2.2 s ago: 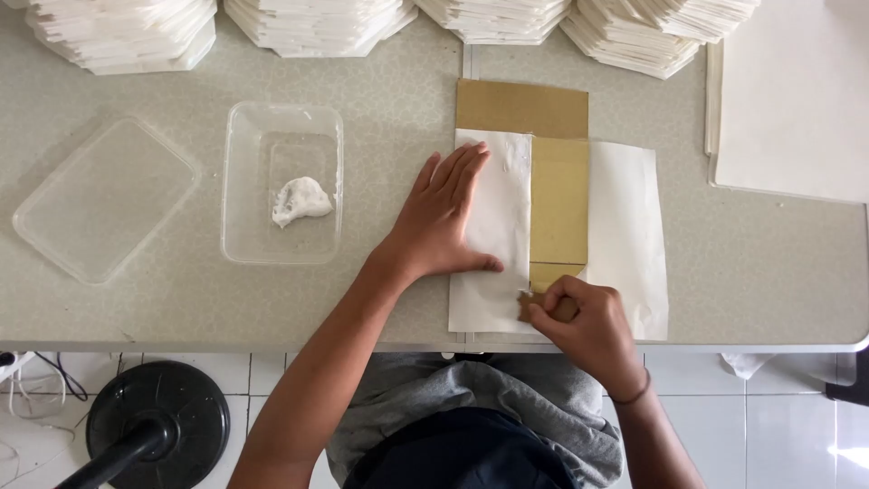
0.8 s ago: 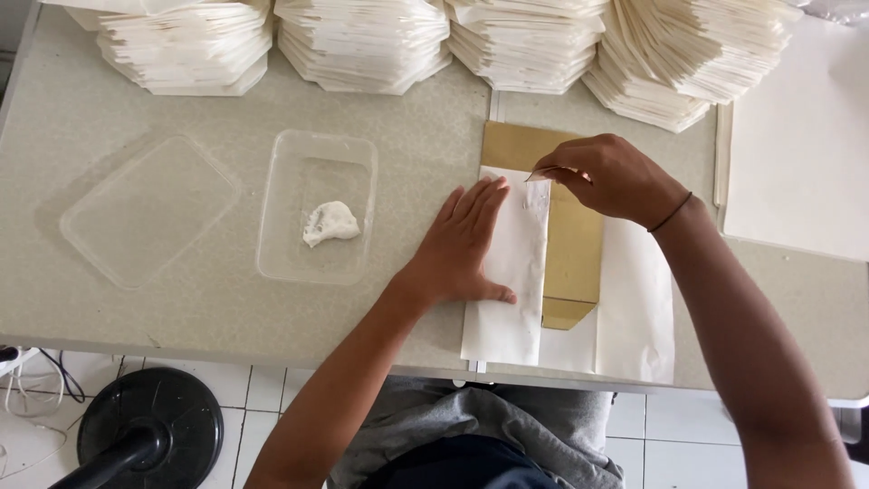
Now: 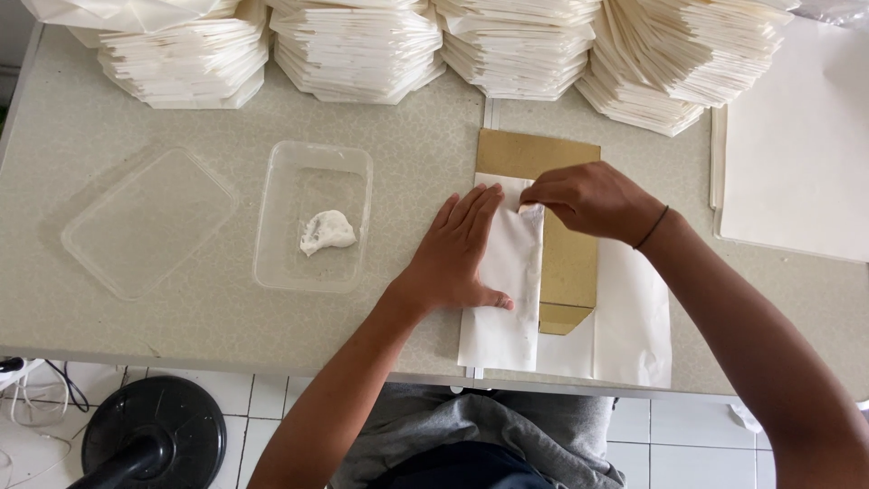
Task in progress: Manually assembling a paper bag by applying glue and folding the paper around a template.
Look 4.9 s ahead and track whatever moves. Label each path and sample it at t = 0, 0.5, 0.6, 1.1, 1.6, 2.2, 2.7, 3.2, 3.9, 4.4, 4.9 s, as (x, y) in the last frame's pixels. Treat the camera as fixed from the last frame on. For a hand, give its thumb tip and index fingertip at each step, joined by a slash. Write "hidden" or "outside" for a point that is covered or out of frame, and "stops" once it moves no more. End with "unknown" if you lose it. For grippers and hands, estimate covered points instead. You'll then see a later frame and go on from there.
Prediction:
small brown cardboard glue spreader: (531, 206) (535, 253) (544, 278) (574, 346) (563, 339) (552, 328) (571, 336) (555, 351) (553, 359) (552, 316) (561, 340)
right hand: (537, 201)/(523, 204) (541, 244)/(519, 250) (550, 270)/(523, 274) (572, 367)/(571, 353) (555, 332)/(564, 323) (528, 325)/(551, 333) (555, 328)/(578, 347) (536, 342)/(561, 355) (534, 353)/(559, 366) (538, 307)/(557, 321) (545, 328)/(564, 345)

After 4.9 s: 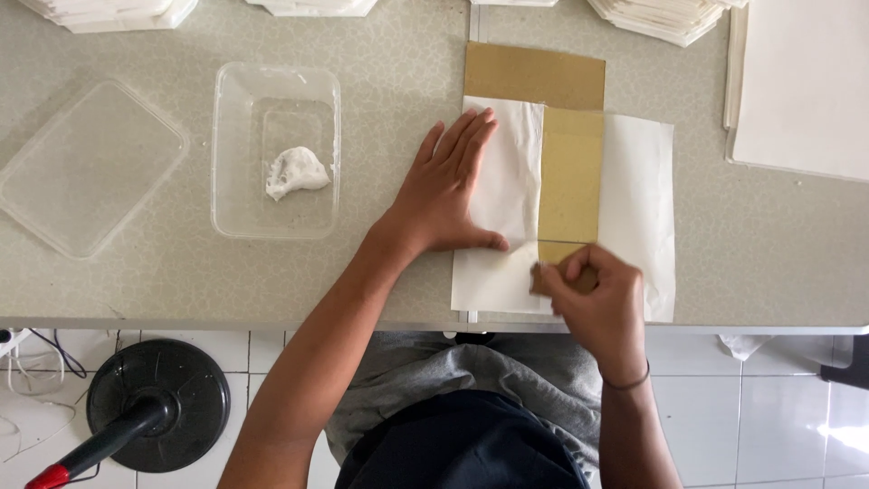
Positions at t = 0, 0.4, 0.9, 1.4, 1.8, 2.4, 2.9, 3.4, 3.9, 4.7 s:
small brown cardboard glue spreader: (559, 280) (583, 288) (550, 286) (557, 254) (569, 251) (528, 235) (521, 281) (564, 327) (573, 294) (565, 311)
left hand: (513, 255)/(495, 125) (509, 251)/(496, 125) (508, 254)/(495, 126) (511, 255)/(495, 126) (510, 250)/(496, 128) (501, 237)/(498, 130) (497, 229)/(495, 129) (500, 222)/(494, 123) stops
right hand: (541, 269)/(562, 286) (561, 271)/(592, 292) (540, 277)/(556, 290) (549, 240)/(565, 261) (562, 261)/(565, 236) (543, 235)/(532, 236) (537, 280)/(524, 281) (579, 323)/(551, 313) (565, 297)/(576, 285) (547, 303)/(575, 317)

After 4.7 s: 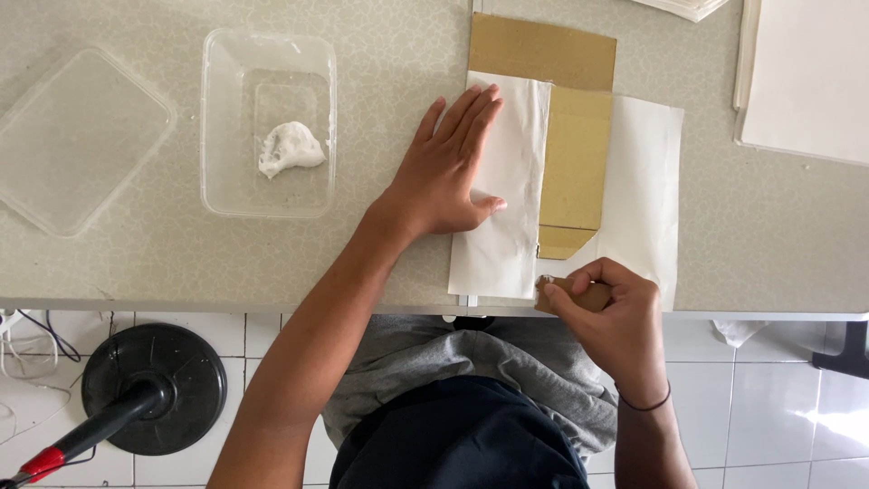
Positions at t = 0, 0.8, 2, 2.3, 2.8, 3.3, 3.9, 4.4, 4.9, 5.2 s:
small brown cardboard glue spreader: (566, 295) (561, 297) (567, 303) (565, 299) (560, 300) (554, 295) (318, 131) (311, 118) stops
white paper sheet: (549, 192) (549, 192) (549, 192) (549, 192) (549, 192) (549, 192) (549, 192) (549, 192) (549, 192) (581, 207)
left hand: (503, 203)/(497, 99) (501, 203)/(497, 99) (503, 202)/(497, 98) (504, 203)/(497, 98) (502, 203)/(496, 99) (502, 204)/(496, 99) (491, 218)/(491, 112) (498, 166)/(508, 116) (515, 193)/(511, 111) (513, 195)/(510, 112)
right hand: (547, 287)/(577, 301) (542, 293)/(560, 301) (548, 300)/(566, 307) (543, 288)/(565, 299) (540, 292)/(561, 304) (535, 284)/(557, 298) (327, 130)/(321, 101) (306, 105)/(292, 51) (694, 234)/(720, 226) (665, 237)/(682, 215)

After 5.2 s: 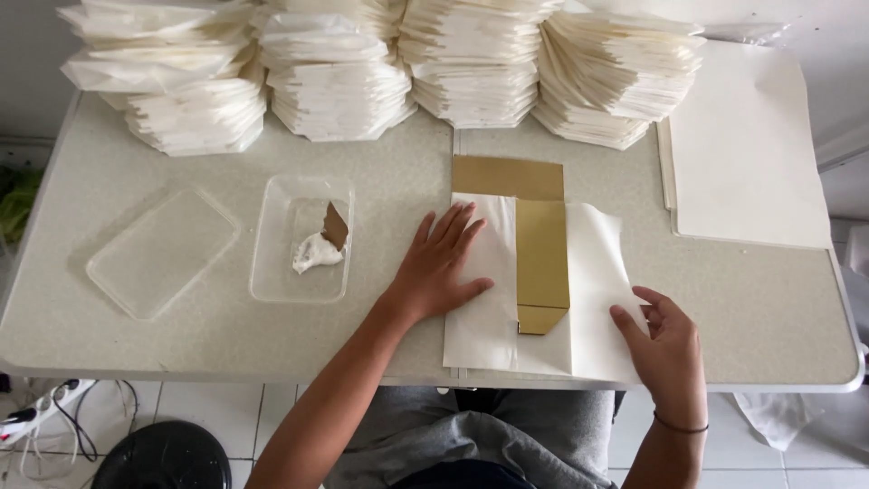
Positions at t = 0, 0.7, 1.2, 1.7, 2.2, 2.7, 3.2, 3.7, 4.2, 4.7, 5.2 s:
white paper sheet: (540, 287) (507, 281) (506, 283) (506, 284) (511, 283) stops
left hand: (490, 281)/(480, 219) (490, 280)/(485, 219) (492, 280)/(487, 218) (493, 280)/(486, 219) (493, 281)/(489, 222) (497, 286)/(496, 233) (490, 272)/(495, 233) (488, 268)/(495, 233) (488, 272)/(493, 229) (489, 268)/(493, 226) (491, 326)/(497, 279)
right hand: (616, 308)/(632, 290) (525, 300)/(517, 308) (519, 309)/(506, 317) (521, 315)/(503, 313) (528, 244)/(536, 211) (508, 246)/(510, 207) (507, 256)/(500, 215) (506, 303)/(495, 256) (508, 369)/(491, 317) (522, 481)/(480, 433) (536, 349)/(524, 308)

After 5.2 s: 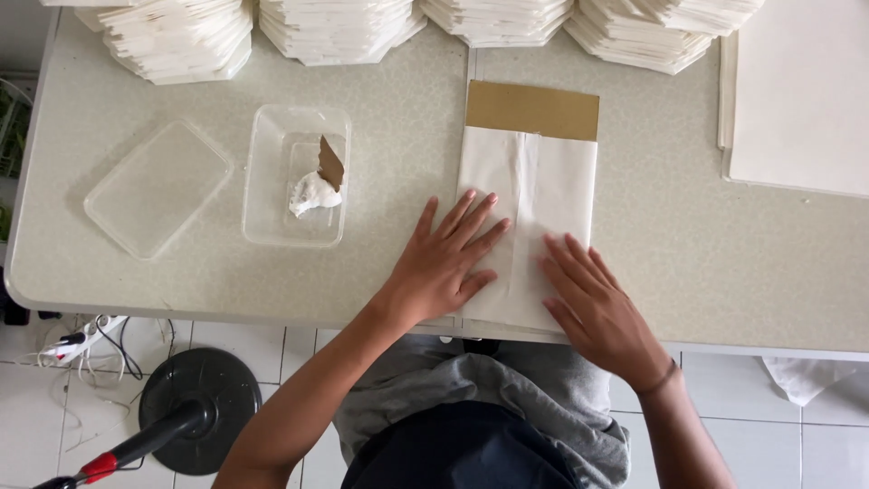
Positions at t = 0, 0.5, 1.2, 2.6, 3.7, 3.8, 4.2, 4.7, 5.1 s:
left hand: (496, 275)/(507, 226) (488, 330)/(514, 282) (485, 327)/(495, 293) (495, 233)/(503, 185) (482, 200)/(487, 191) (478, 201)/(478, 202) (477, 196)/(480, 202) (501, 267)/(496, 251) (471, 340)/(477, 291)
right hand: (542, 303)/(533, 259) (519, 338)/(514, 274) (520, 335)/(518, 309) (527, 268)/(526, 210) (530, 211)/(528, 173) (548, 213)/(541, 179) (556, 311)/(555, 262) (542, 336)/(542, 314) (555, 337)/(551, 317)

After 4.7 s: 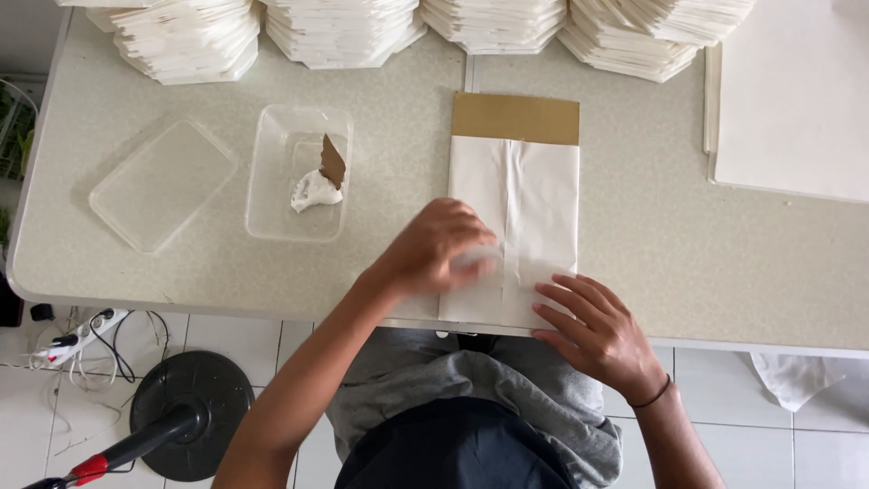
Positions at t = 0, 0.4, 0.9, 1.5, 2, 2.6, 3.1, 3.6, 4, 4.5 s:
left hand: (495, 264)/(491, 248) (466, 336)/(472, 287) (459, 318)/(469, 285) (480, 314)/(489, 288) (481, 309)/(490, 287) (482, 313)/(489, 286) (483, 305)/(483, 288) (492, 294)/(511, 296) (497, 291)/(509, 293) (500, 293)/(501, 293)
right hand: (536, 332)/(535, 310) (548, 333)/(544, 312) (548, 327)/(537, 317) (538, 316)/(534, 310) (538, 318)/(533, 315) (516, 307)/(507, 304) (518, 302)/(515, 304) (517, 299)/(516, 300) (517, 301)/(517, 294) (517, 310)/(529, 316)

